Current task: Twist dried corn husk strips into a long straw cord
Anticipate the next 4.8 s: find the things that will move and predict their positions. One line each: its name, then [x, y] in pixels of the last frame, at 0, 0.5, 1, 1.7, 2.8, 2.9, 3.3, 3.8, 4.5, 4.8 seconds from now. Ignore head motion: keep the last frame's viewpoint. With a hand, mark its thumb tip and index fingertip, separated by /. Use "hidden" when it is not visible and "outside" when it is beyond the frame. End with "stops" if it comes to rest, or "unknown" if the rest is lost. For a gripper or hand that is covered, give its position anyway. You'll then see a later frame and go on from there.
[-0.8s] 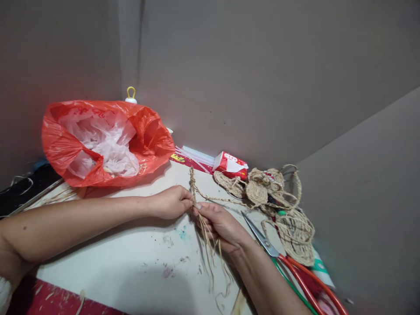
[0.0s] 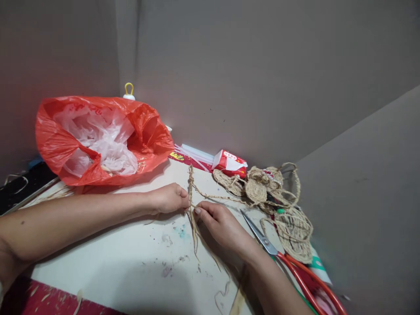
twisted straw cord: [190, 194] [191, 193] [192, 194] [193, 194] [187, 194] [186, 192] [186, 192] [184, 188] [190, 188] [192, 189]
wide corn husk strip: [239, 297] [239, 297] [239, 297] [239, 297] [252, 244] [253, 241] [198, 245] [174, 251] [161, 261] [160, 263]
left hand: [194, 205]/[188, 211] [197, 204]/[186, 209] [196, 205]/[194, 212] [199, 205]/[192, 212] [190, 208]/[187, 214] [190, 207]/[187, 214] [195, 204]/[189, 213] [187, 197]/[184, 206] [194, 197]/[188, 206] [196, 199]/[189, 209]
right hand: [195, 209]/[198, 222] [189, 213]/[186, 224] [183, 237]/[181, 241] [234, 206]/[241, 219] unknown

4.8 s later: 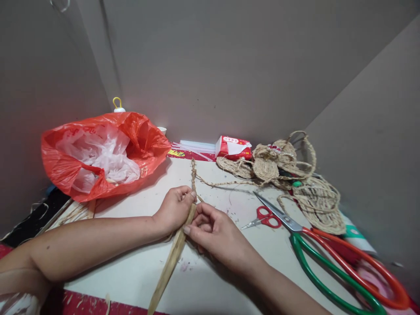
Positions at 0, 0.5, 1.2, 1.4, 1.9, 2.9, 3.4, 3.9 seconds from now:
wide corn husk strip: [173, 260] [180, 256] [182, 255] [185, 257] [183, 258] [175, 262] [212, 221] [171, 259]
right hand: [184, 227]/[193, 224] [188, 220]/[192, 222] [188, 225]/[190, 220] [191, 227]/[192, 220] [190, 218]/[194, 221] [189, 224]/[195, 232] [267, 162]/[259, 166] [221, 250]/[218, 241]

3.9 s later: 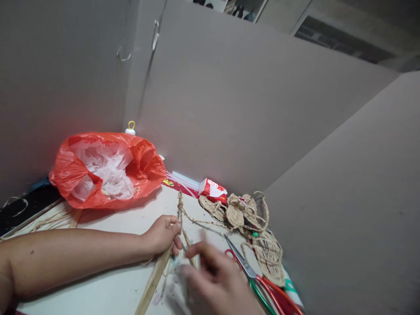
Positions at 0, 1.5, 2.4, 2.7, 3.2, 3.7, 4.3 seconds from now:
twisted straw cord: [180, 215] [185, 215] stops
left hand: [189, 223]/[181, 232] [190, 227]/[182, 234] [180, 262]/[172, 269] [186, 219]/[186, 217] [183, 226]/[177, 235] [190, 226]/[187, 234] [190, 228]/[180, 234]
right hand: [198, 281]/[195, 273] [185, 223]/[194, 235] [182, 220]/[184, 232] [184, 220]/[186, 230] [183, 224]/[188, 233] [185, 224]/[187, 234] [184, 233]/[182, 241]

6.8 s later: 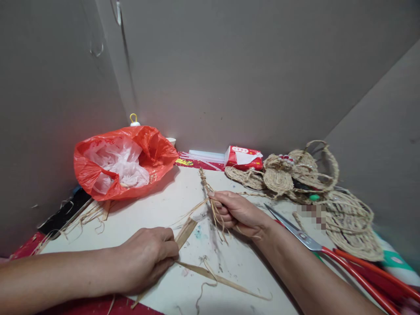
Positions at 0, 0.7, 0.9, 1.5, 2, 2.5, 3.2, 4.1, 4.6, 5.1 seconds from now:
twisted straw cord: [209, 192] [205, 191] [205, 192] [204, 191] [202, 189] stops
narrow corn husk strip: [219, 279] [168, 271] [172, 260] [206, 234] [224, 220] [221, 214] [211, 205] hidden hidden hidden
left hand: [174, 260]/[170, 267] [142, 222]/[147, 223] [134, 210]/[141, 210] [166, 209]/[164, 205] [201, 198]/[199, 193] [207, 199]/[201, 193] [202, 200]/[204, 206] [196, 202]/[194, 203] [199, 210]/[201, 202] [202, 215]/[203, 206]
right hand: [207, 193]/[221, 205] [206, 194]/[221, 206] [206, 195]/[220, 207] [205, 196]/[219, 208] [204, 197]/[217, 210] [205, 195]/[216, 208] [201, 197]/[216, 210] [194, 198]/[208, 213] [195, 196]/[209, 212] [196, 197]/[206, 209]

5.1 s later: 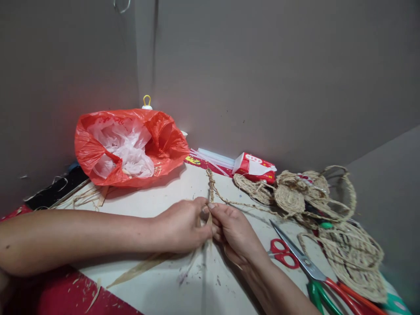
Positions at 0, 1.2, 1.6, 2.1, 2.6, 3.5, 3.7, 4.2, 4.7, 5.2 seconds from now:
left hand: [211, 222]/[211, 211] [199, 208]/[206, 220] [201, 208]/[203, 217] [210, 208]/[203, 213] [209, 212]/[202, 217] [209, 214]/[193, 215] [212, 213]/[198, 220] [212, 209]/[204, 218] [217, 213]/[208, 222] [203, 211]/[198, 222]
right hand: [207, 200]/[213, 215] [203, 204]/[207, 221] [203, 205]/[204, 221] [206, 207]/[208, 220] [208, 212]/[208, 223] [206, 221]/[205, 232] [203, 226]/[202, 233] [228, 199]/[234, 220] [204, 206]/[208, 225] [204, 207]/[215, 225]

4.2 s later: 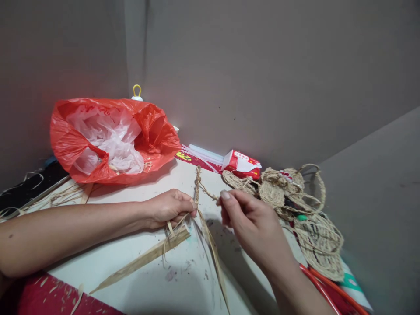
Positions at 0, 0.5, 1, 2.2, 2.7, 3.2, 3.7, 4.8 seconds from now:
left hand: [202, 207]/[194, 216] [207, 210]/[198, 220] [193, 208]/[187, 220] [198, 212]/[198, 217] [191, 211]/[192, 223] [196, 211]/[187, 217] [196, 212]/[189, 222] [211, 217]/[203, 224]
right hand: [218, 196]/[223, 218] [194, 204]/[197, 222] [194, 205]/[204, 222] [193, 203]/[198, 218] [190, 214]/[192, 223] [194, 214]/[197, 228] [191, 215]/[194, 233] [192, 204]/[201, 225]

